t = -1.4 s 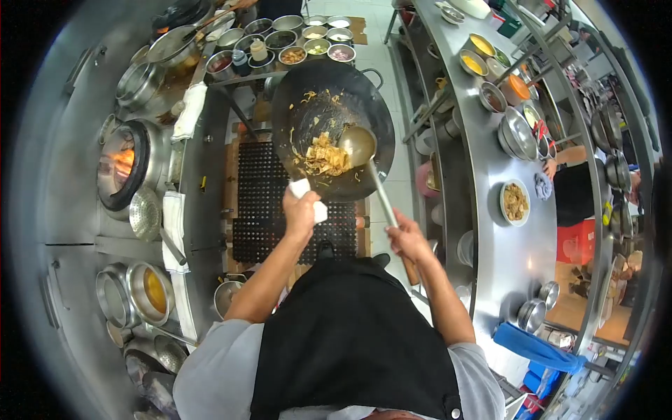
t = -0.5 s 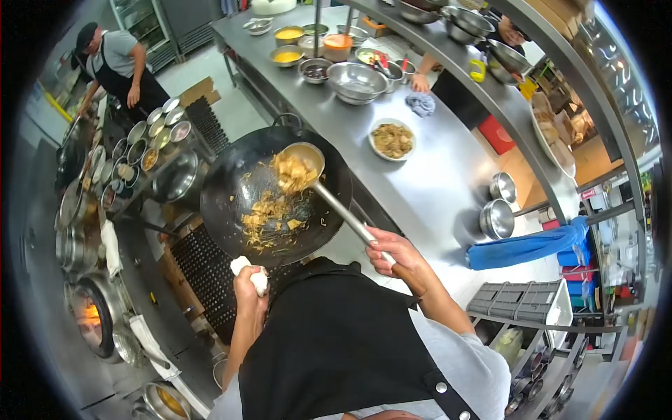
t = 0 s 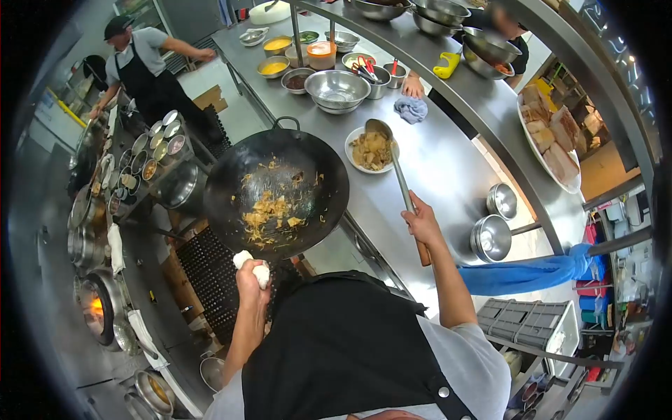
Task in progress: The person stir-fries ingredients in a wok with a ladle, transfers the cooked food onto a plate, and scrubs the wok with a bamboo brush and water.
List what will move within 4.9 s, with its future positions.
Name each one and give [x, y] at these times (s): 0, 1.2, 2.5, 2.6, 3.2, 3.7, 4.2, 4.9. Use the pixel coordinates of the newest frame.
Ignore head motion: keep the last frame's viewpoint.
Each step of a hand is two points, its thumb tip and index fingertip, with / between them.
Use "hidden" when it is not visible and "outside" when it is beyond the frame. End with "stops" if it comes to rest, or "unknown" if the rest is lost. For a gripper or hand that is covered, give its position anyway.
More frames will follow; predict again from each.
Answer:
black wok: [276, 194] [268, 166] [242, 130] [247, 128] [257, 126] [286, 122] [294, 112] [300, 96]
steel ladle with wooden grip: [401, 184] [329, 189] [288, 154] [271, 120] [286, 116] [337, 119] [371, 128] [412, 165]
folded white cloth: [253, 268] [236, 230] [204, 190] [207, 188] [216, 189] [249, 188] [266, 180] [283, 163]
stir-fried noodles: [271, 213] [274, 189] [259, 152] [260, 150] [280, 156] [314, 153] [330, 146] [372, 153]
left hand: [256, 257]/[258, 259] [241, 223]/[242, 223] [209, 183]/[211, 182] [213, 182]/[214, 180] [222, 183]/[222, 181] [254, 180]/[252, 177] [272, 171]/[269, 169] [288, 155]/[282, 151]
right hand: [403, 212]/[409, 190] [342, 245]/[349, 222] [332, 190]/[324, 169] [305, 160]/[302, 139] [315, 166]/[315, 143] [373, 163]/[371, 142] [405, 166]/[401, 146] [439, 206]/[438, 186]

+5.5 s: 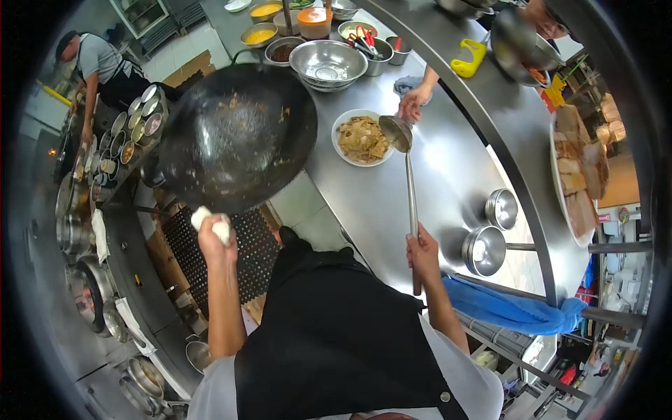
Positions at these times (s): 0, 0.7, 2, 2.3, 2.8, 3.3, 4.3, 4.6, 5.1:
black wok: [237, 138] [203, 221] [94, 299] stops
steel ladle with wooden grip: [411, 192] [288, 162] [57, 254] [63, 269] [58, 268] [58, 260] [62, 280] [67, 284] [62, 292]
folded white cloth: [212, 225] [176, 281] [94, 306] [84, 308] [91, 305] [108, 315] [105, 321] [134, 339] [107, 320]
left hand: [216, 212]/[215, 211] [177, 273]/[179, 273] [92, 308]/[93, 308] [82, 305]/[84, 308] [87, 305]/[90, 305] [104, 315]/[108, 316] [99, 319]/[106, 320] [126, 335]/[138, 341] [105, 320]/[107, 318]
right hand: [408, 233]/[412, 216] [279, 212]/[284, 202] [62, 248]/[59, 246] [64, 268]/[64, 267] [57, 259]/[58, 259] [65, 256]/[62, 257] [59, 269]/[62, 271] [65, 271]/[68, 276] [67, 288]/[64, 288]

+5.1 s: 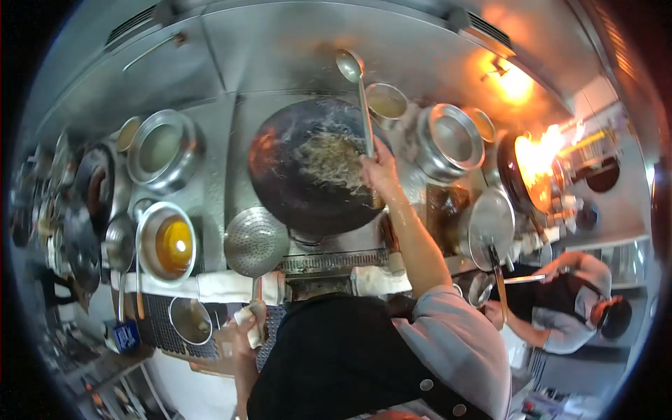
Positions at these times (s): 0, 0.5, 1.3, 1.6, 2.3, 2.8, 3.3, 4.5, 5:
steel ladle with wooden grip: [365, 118] [452, 158] [397, 173] [460, 164] [413, 186] [320, 219] [300, 204] [258, 201] [247, 268]
folded white cloth: [250, 322] [240, 274] [290, 210] [241, 243] [244, 283] [308, 265] [282, 251] [262, 270] [259, 318]
perforated steel skimmer: [256, 241] [243, 147] [328, 138] [224, 130] [245, 229] stops
bamboo wok brush: [393, 248] [393, 248] [393, 248] [393, 248] [393, 248] [393, 238] [414, 237] [328, 180] [317, 163]
left hand: [252, 316]/[256, 307] [253, 264]/[243, 251] [302, 212]/[292, 200] [251, 246]/[233, 231] [242, 270]/[261, 261] [300, 245]/[326, 243] [280, 237]/[291, 236] [264, 282]/[254, 271] [269, 322]/[259, 317]
right hand: [361, 155]/[368, 134] [446, 160]/[447, 163] [409, 212]/[408, 196] [442, 179]/[451, 172] [422, 210]/[419, 219] [390, 248]/[401, 236] [408, 259]/[410, 241] [334, 191]/[335, 179] [318, 176]/[329, 171]

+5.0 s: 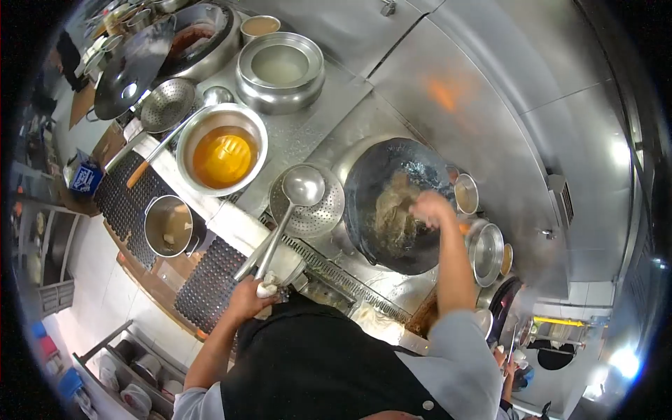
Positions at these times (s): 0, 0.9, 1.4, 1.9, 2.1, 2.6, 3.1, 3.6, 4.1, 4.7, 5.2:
folded white cloth: [267, 288] [345, 268] [357, 228] [357, 227] [356, 226] [357, 230] stops
bamboo wok brush: [411, 205] [418, 263] [396, 256] [396, 243] [414, 168] [425, 184] [428, 199] [425, 180] [420, 186] [425, 186] [390, 216]
left hand: [276, 298]/[266, 286] [350, 249]/[352, 255] [361, 226]/[346, 216] [364, 231]/[346, 219] [363, 232]/[345, 222] [365, 235]/[347, 226] [366, 235]/[347, 227] [363, 234]/[345, 226] [363, 235]/[346, 228] [366, 236]/[346, 229] [369, 239]/[348, 231]
right hand: [410, 216]/[417, 218] [426, 272]/[425, 258] [409, 261]/[412, 251] [404, 246]/[410, 239] [414, 193]/[419, 194] [426, 202]/[431, 204] [429, 220]/[435, 218] [432, 206]/[437, 201] [425, 210]/[430, 206] [419, 196]/[419, 200] [391, 226]/[396, 223]

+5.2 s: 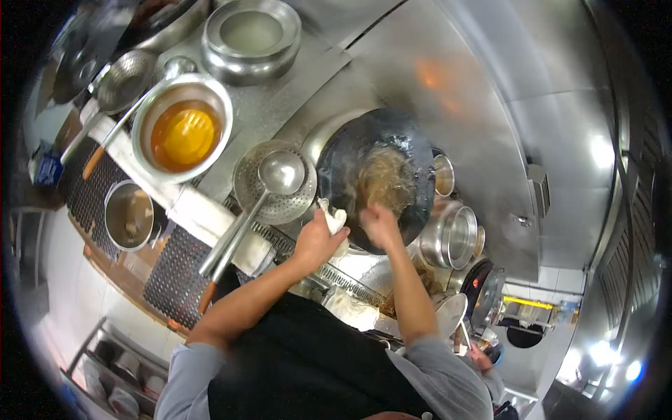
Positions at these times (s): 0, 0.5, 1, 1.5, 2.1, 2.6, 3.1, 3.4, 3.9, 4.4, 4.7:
black wok: [376, 181] [404, 184] [407, 186] [422, 192] [428, 205] [411, 213] [397, 211] [404, 225] [426, 231] [459, 275] [423, 251]
folded white cloth: [334, 222] [335, 231] [332, 230] [333, 227] [335, 223] [330, 220] [309, 174] [322, 177] [358, 175] [381, 247] [332, 227]
bamboo wok brush: [368, 199] [377, 190] [381, 205] [346, 183] [369, 149] [445, 244] [372, 331] [362, 345] [389, 322] [437, 214] [412, 246]
left hand: [347, 227]/[323, 217] [351, 230]/[331, 218] [345, 229]/[330, 218] [344, 226]/[340, 217] [347, 222]/[345, 213] [343, 218]/[344, 214] [321, 180]/[321, 177] [334, 185]/[337, 177] [367, 187]/[366, 168] [378, 257]/[389, 239] [345, 231]/[346, 206]
right hand: [368, 211]/[373, 207] [387, 215]/[390, 210] [391, 220]/[393, 213] [362, 212]/[367, 196] [377, 180]/[376, 175] [445, 273]/[451, 265] [365, 349]/[374, 343] [354, 364]/[363, 359] [386, 342]/[396, 334] [426, 243]/[429, 238] [405, 275]/[411, 265]

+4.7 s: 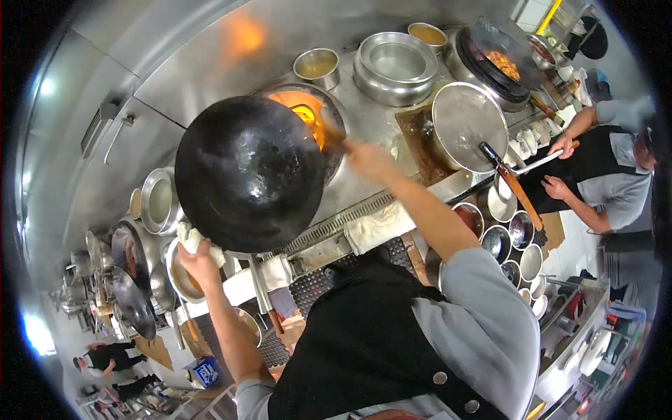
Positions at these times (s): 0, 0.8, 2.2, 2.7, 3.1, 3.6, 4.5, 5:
black wok: [249, 174] [257, 165] [274, 142] stops
steel ladle with wooden grip: [259, 277] [259, 277] [404, 88] [381, 93] [342, 158] [409, 89] [410, 179] [426, 193]
folded white cloth: [197, 244] [265, 280] [275, 211] [271, 212] [258, 262] [226, 297] [219, 292] [255, 355]
bamboo wok brush: [335, 136] [379, 194] stops
left hand: [205, 236]/[194, 228] [268, 276]/[262, 274] [267, 199]/[276, 200] [266, 198]/[270, 198] [256, 253]/[257, 247] [233, 291]/[228, 290] [226, 289]/[216, 287] [258, 349]/[254, 352]
right hand: [352, 161]/[349, 147] [326, 271]/[328, 260] [394, 90]/[396, 91] [384, 104]/[382, 105] [356, 185]/[348, 180] [399, 95]/[400, 92] [417, 213]/[420, 190] [380, 247]/[374, 246]

